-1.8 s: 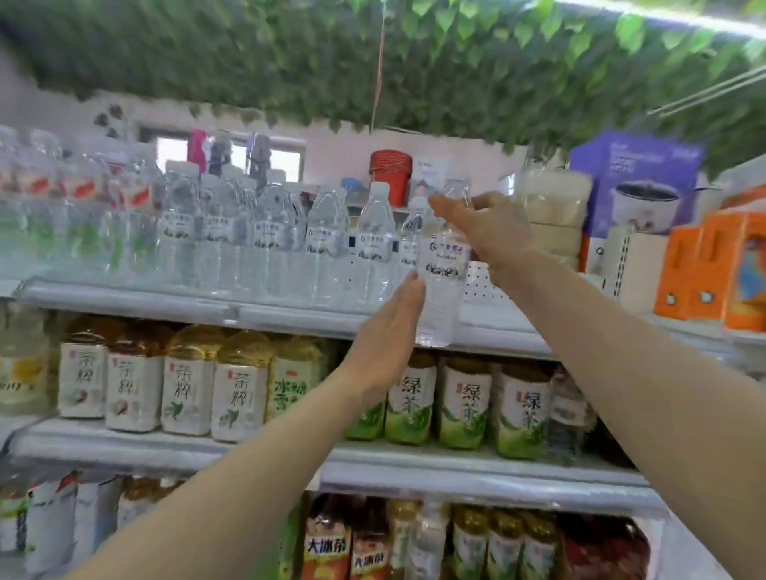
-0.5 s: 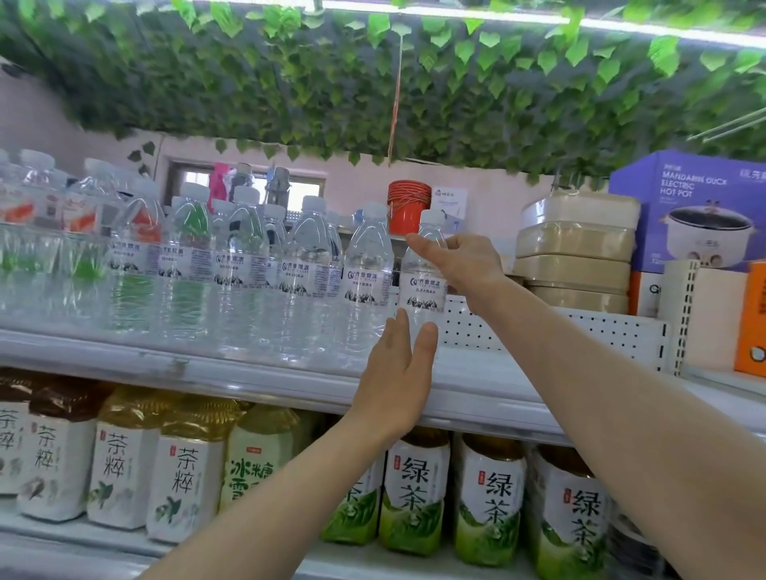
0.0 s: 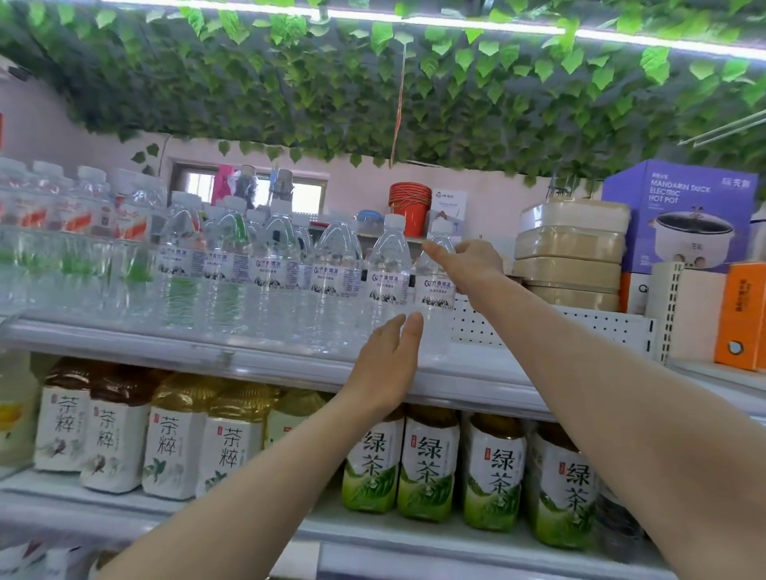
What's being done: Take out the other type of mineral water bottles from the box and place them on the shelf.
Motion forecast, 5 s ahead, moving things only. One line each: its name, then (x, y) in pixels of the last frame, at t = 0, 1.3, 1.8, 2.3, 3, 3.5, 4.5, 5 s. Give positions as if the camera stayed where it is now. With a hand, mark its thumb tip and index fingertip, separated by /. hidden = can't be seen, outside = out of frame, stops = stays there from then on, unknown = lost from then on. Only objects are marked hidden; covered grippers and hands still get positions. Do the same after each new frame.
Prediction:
clear water bottle with white label: hidden outside outside outside outside outside outside (365, 565)
left hand: (417, 312)/(406, 309) outside outside outside outside outside outside outside/(257, 526)
right hand: (424, 238)/(450, 253) outside outside outside outside outside outside (399, 438)/(377, 435)

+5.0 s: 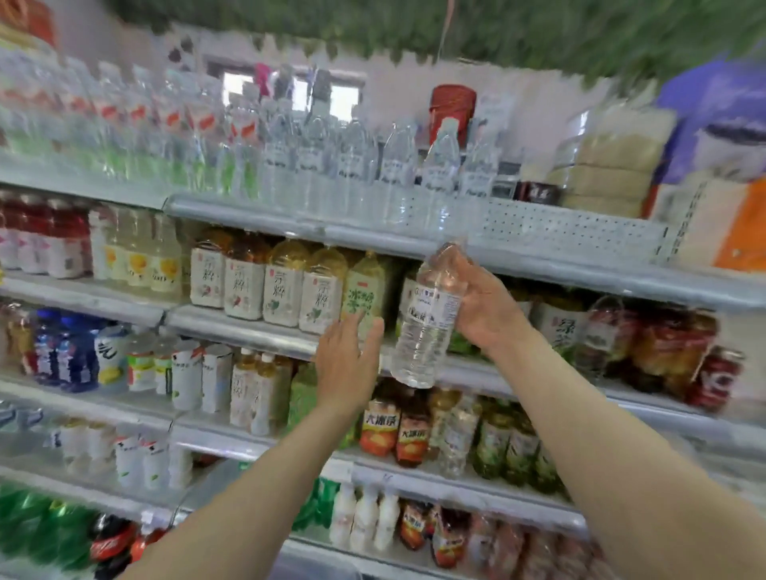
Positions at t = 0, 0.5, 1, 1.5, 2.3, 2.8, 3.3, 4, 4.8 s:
clear water bottle with white label: (431, 315) (556, 185) (556, 178) (525, 189) (519, 193) (522, 189) (481, 179) hidden hidden
left hand: (376, 320)/(365, 310) (562, 199)/(526, 200) (566, 200)/(547, 194) (540, 194)/(500, 191) (537, 199)/(493, 195) (539, 190)/(504, 192) (427, 148)/(400, 130) (212, 405)/(189, 388) outside
right hand: (451, 259)/(438, 259) (588, 114)/(550, 120) (557, 142)/(557, 129) (519, 167)/(522, 157) (510, 172)/(518, 156) (521, 163)/(534, 170) (458, 152)/(480, 116) (251, 389)/(259, 357) outside

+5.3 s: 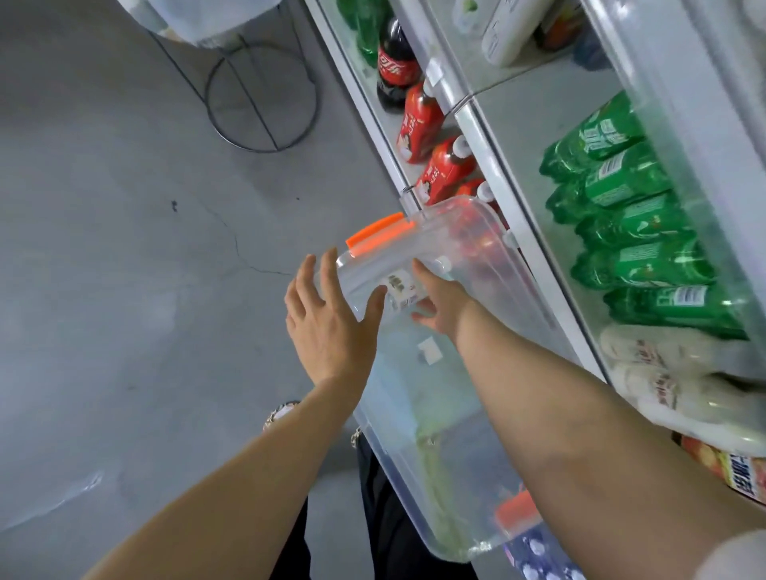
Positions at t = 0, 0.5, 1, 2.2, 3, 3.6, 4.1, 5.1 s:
clear water bottle with white label: (402, 289) (408, 301) (409, 307) (417, 322) (460, 407) hidden hidden hidden
left hand: (376, 287)/(327, 256) (376, 285)/(327, 256) (375, 285)/(326, 255) (377, 285)/(325, 256) (381, 316)/(320, 262) unknown
right hand: (410, 259)/(413, 279) (421, 292)/(427, 293) (412, 273)/(427, 292) (424, 285)/(432, 311) (480, 377)/(500, 364) unknown

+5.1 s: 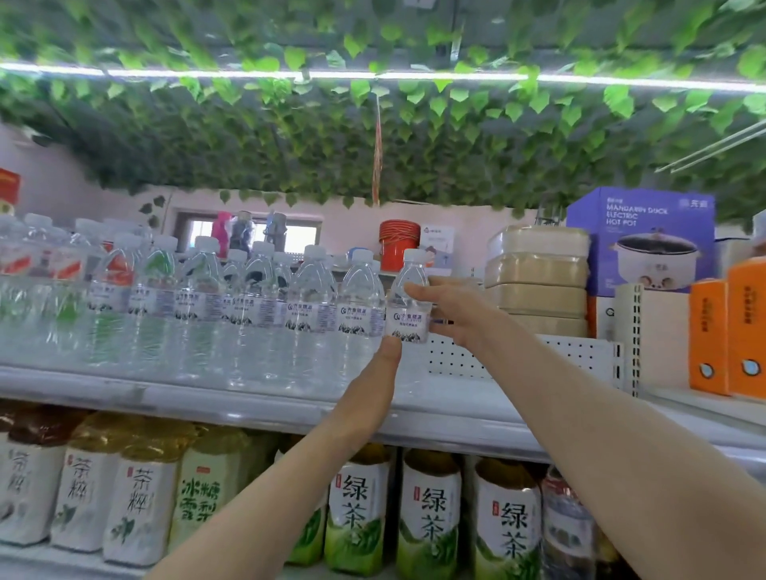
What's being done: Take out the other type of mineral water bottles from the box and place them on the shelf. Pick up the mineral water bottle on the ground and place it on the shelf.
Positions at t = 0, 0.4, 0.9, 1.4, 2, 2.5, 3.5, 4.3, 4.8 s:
left hand: (393, 330)/(393, 330) (402, 333)/(398, 331) (405, 337)/(398, 331) (400, 294)/(365, 287) outside outside unknown
right hand: (400, 292)/(408, 284) (400, 287)/(409, 286) (399, 288)/(409, 291) (435, 293)/(459, 279) outside outside unknown

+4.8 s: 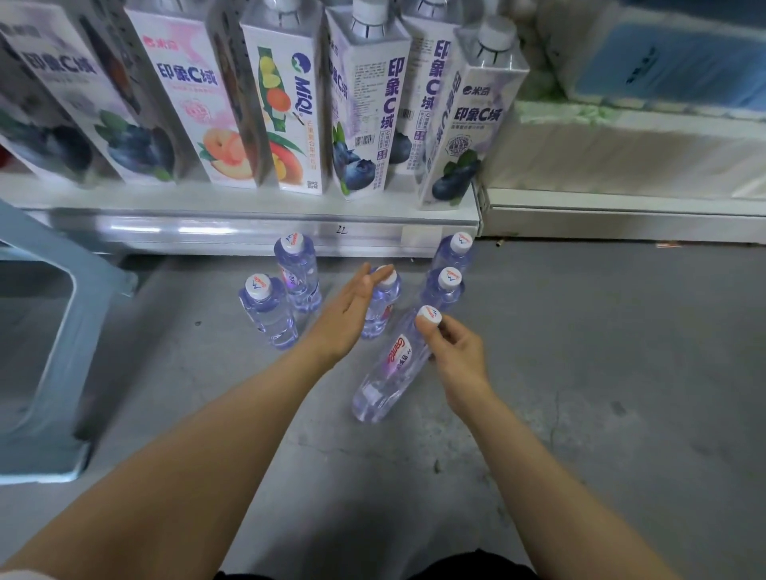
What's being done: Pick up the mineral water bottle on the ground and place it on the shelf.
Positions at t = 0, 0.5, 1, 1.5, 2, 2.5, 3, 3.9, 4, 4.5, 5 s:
purple-tinted Ganten water bottle: (394, 368) (381, 390) (434, 343) hidden hidden hidden hidden hidden hidden hidden hidden
left hand: (371, 275)/(391, 266) (373, 276)/(389, 262) (379, 171)/(411, 178) unknown
right hand: (418, 318)/(416, 315) (415, 312)/(403, 317) (476, 211)/(454, 239) unknown

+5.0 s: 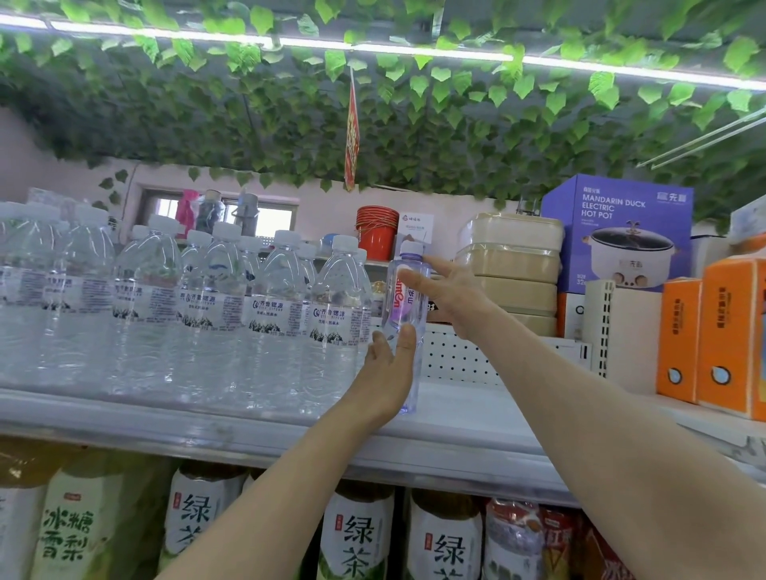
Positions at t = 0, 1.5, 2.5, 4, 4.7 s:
purple-tinted Ganten water bottle: (405, 326) (486, 329) hidden hidden hidden
left hand: (411, 324)/(382, 326) (576, 421)/(470, 385) outside outside outside
right hand: (400, 272)/(409, 258) (625, 450)/(612, 372) outside outside outside

